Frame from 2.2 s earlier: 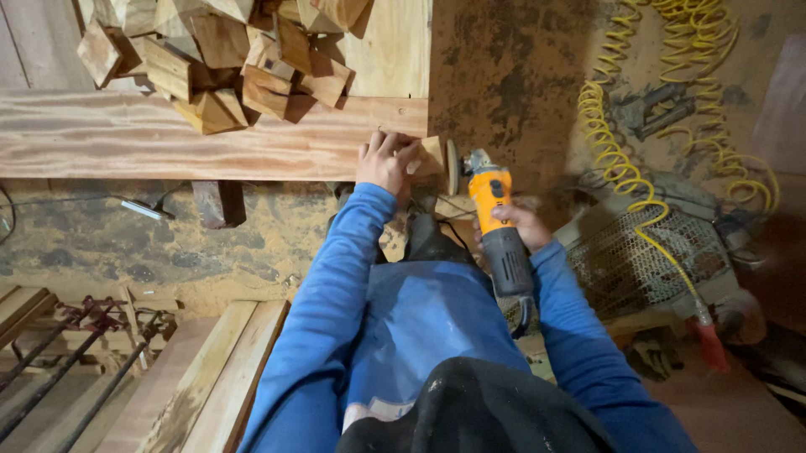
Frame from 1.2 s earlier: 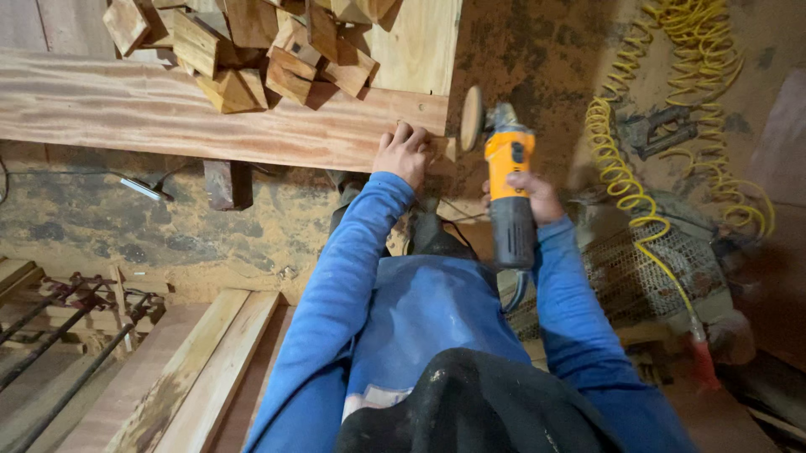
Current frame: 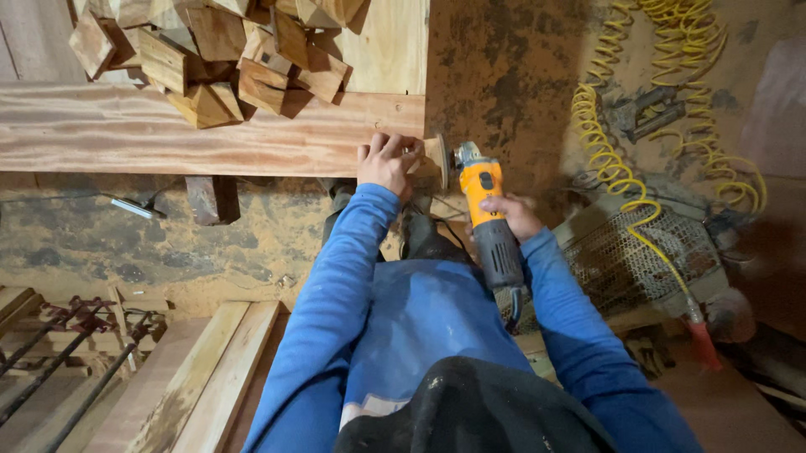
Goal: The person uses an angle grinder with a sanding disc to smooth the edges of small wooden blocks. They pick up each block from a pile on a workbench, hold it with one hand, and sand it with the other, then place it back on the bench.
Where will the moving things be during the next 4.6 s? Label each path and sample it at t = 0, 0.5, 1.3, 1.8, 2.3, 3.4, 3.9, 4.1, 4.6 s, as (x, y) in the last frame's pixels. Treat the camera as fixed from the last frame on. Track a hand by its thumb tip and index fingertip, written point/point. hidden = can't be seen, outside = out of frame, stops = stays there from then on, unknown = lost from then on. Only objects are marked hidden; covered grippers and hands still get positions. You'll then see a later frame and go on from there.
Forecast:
orange and black angle grinder: (485, 201) (499, 182) (480, 202) (485, 165) (517, 154) (482, 196) (468, 191) (470, 197) (464, 200)
small wooden pyramid block: (426, 157) (401, 138) (418, 151) (418, 148) (391, 129) hidden hidden hidden hidden
small wooden pyramid block: hidden hidden hidden hidden hidden (297, 6) (401, 131) (406, 131) (417, 131)
left hand: (404, 174)/(422, 149) (389, 157)/(403, 132) (403, 165)/(414, 149) (403, 165)/(409, 147) (398, 150)/(373, 117) (325, 13)/(307, 16) (391, 135)/(385, 109) (392, 154)/(390, 111) (398, 161)/(410, 112)
right hand: (487, 204)/(471, 205) (502, 187)/(481, 190) (482, 206)/(466, 207) (485, 169)/(470, 162) (508, 176)/(503, 136) (463, 221)/(475, 169) (441, 211)/(455, 190) (447, 212)/(468, 187) (439, 206)/(470, 185)

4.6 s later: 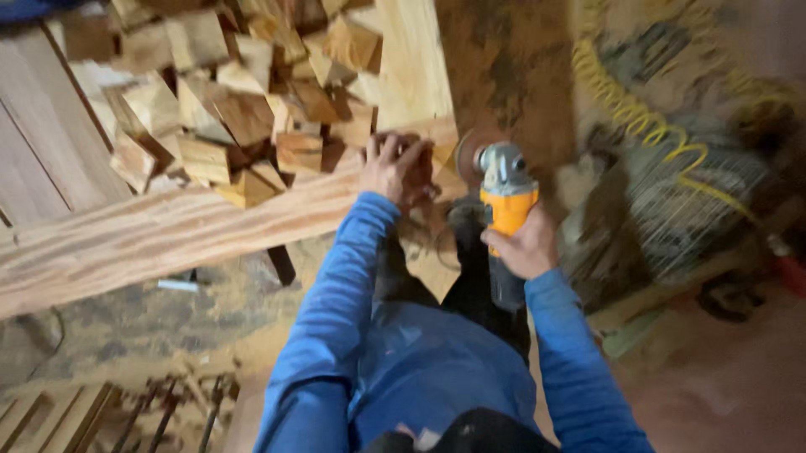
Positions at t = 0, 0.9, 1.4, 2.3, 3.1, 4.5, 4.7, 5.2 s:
orange and black angle grinder: (509, 216) (492, 225) (498, 222) (512, 223) (503, 237) (492, 217) (506, 218) (506, 233)
small wooden pyramid block: (440, 160) (438, 168) (444, 161) (444, 163) (444, 171) (444, 171) (451, 170) (452, 171)
right hand: (486, 230)/(510, 200) (470, 232)/(501, 210) (475, 230)/(494, 210) (490, 229)/(508, 211) (482, 242)/(507, 224) (472, 224)/(499, 196) (488, 224)/(515, 198) (486, 239)/(515, 225)

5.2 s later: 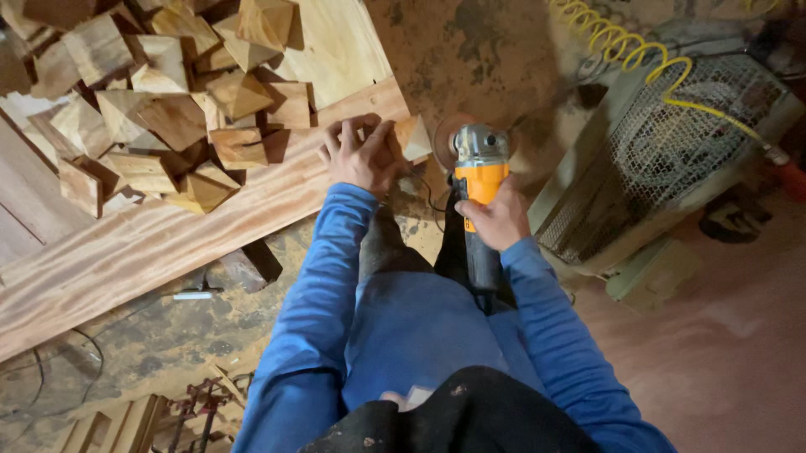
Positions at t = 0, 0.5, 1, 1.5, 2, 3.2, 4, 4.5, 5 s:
orange and black angle grinder: (482, 193) (481, 189) (485, 204) (463, 186) (475, 186) (437, 188) (480, 206) (462, 188) (469, 180)
small wooden pyramid block: (411, 138) (409, 139) (403, 138) (404, 140) (410, 142) (390, 140) (395, 141) (402, 138) (407, 139)
left hand: (400, 166)/(390, 123) (403, 168)/(389, 123) (402, 158)/(382, 127) (400, 170)/(387, 125) (406, 172)/(390, 127) (390, 173)/(378, 130) (389, 145)/(373, 122) (396, 154)/(387, 125) (403, 167)/(391, 124)
right hand: (460, 203)/(491, 182) (461, 199)/(488, 176) (465, 214)/(487, 184) (445, 200)/(473, 167) (456, 200)/(482, 169) (430, 202)/(459, 185) (462, 215)/(483, 187) (443, 203)/(469, 174) (451, 194)/(484, 163)

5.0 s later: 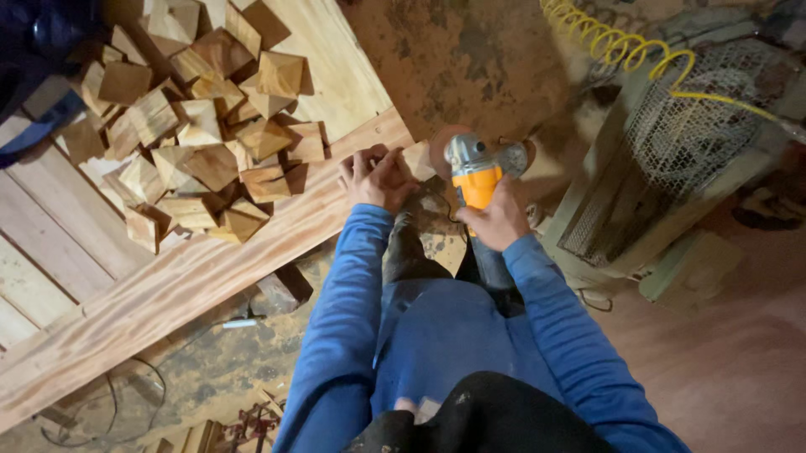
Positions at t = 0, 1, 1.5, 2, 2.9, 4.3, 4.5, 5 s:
orange and black angle grinder: (480, 195) (485, 199) (470, 191) (476, 180) (536, 188) hidden hidden (514, 96)
left hand: (415, 188)/(400, 149) (413, 188)/(397, 149) (407, 186)/(393, 151) (407, 185)/(397, 150) (399, 170)/(388, 140) (398, 237)/(391, 212) (401, 230)/(402, 211) (394, 164)/(388, 147)
right hand: (463, 209)/(494, 177) (466, 216)/(490, 188) (455, 207)/(485, 182) (459, 195)/(476, 173) (508, 201)/(516, 183) (393, 106)/(383, 77) (360, 128)/(345, 105) (456, 106)/(442, 85)

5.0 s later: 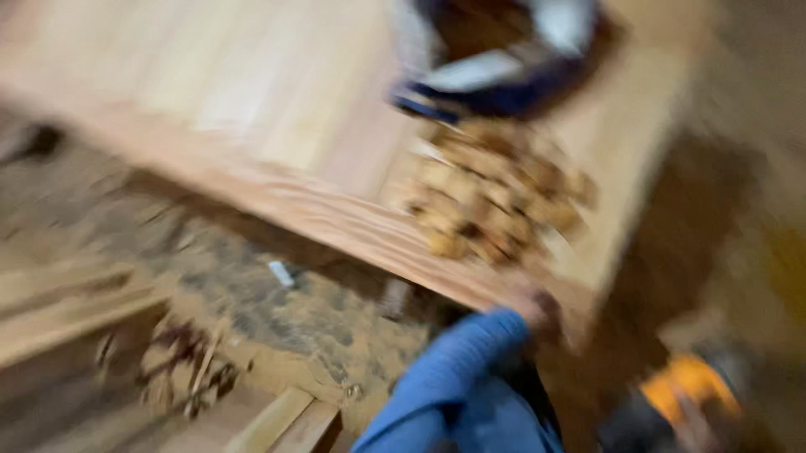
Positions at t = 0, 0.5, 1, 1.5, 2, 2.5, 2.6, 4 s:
orange and black angle grinder: (680, 393) (680, 412) (658, 403) (618, 405) (625, 389) (622, 389) (612, 400) (625, 386)
left hand: (546, 314)/(554, 303) (552, 301)/(571, 289) (598, 329)/(609, 302) (600, 327)/(618, 307) stops
right hand: (640, 350)/(639, 328) (679, 414)/(679, 389) (649, 401)/(661, 379) (616, 406)/(604, 386) (621, 388)/(608, 372) (616, 386)/(612, 370) (605, 397)/(603, 382) (622, 382)/(607, 371)

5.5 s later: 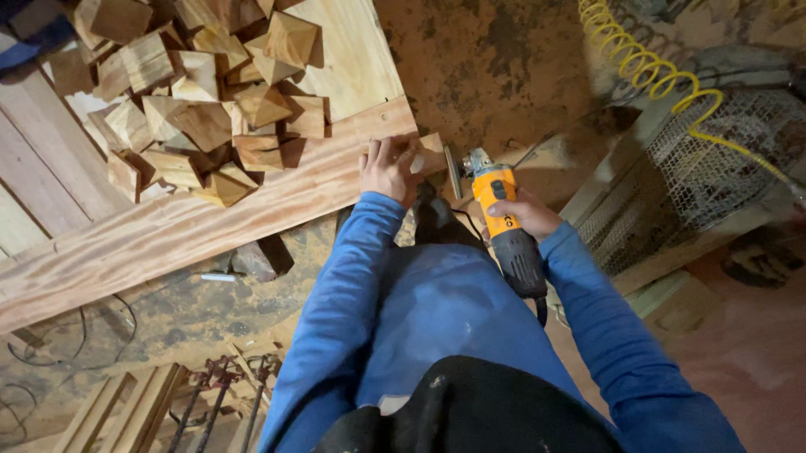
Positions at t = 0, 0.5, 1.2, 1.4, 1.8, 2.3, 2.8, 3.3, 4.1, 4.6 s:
orange and black angle grinder: (500, 208) (523, 177) (510, 208) (515, 209) (506, 209) (496, 200) (497, 213) (517, 227) (528, 202) (524, 193)
small wooden pyramid block: (428, 154) (447, 154) (430, 158) (397, 151) (418, 168) (422, 169) (421, 169) (404, 166) (376, 170) (342, 171)
left hand: (418, 178)/(416, 145) (444, 176)/(450, 161) (426, 185)/(419, 160) (417, 188)/(410, 144) (415, 190)/(406, 155) (414, 190)/(412, 164) (418, 190)/(412, 159) (403, 189)/(393, 158) (361, 180)/(378, 178) (340, 194)/(326, 176)
right hand: (495, 213)/(486, 199) (463, 182)/(464, 182) (502, 214)/(497, 207) (504, 214)/(500, 207) (498, 212)/(489, 202) (487, 202)/(477, 198) (487, 217)/(479, 210) (508, 228)/(503, 216) (522, 204)/(510, 200) (517, 193)/(507, 189)

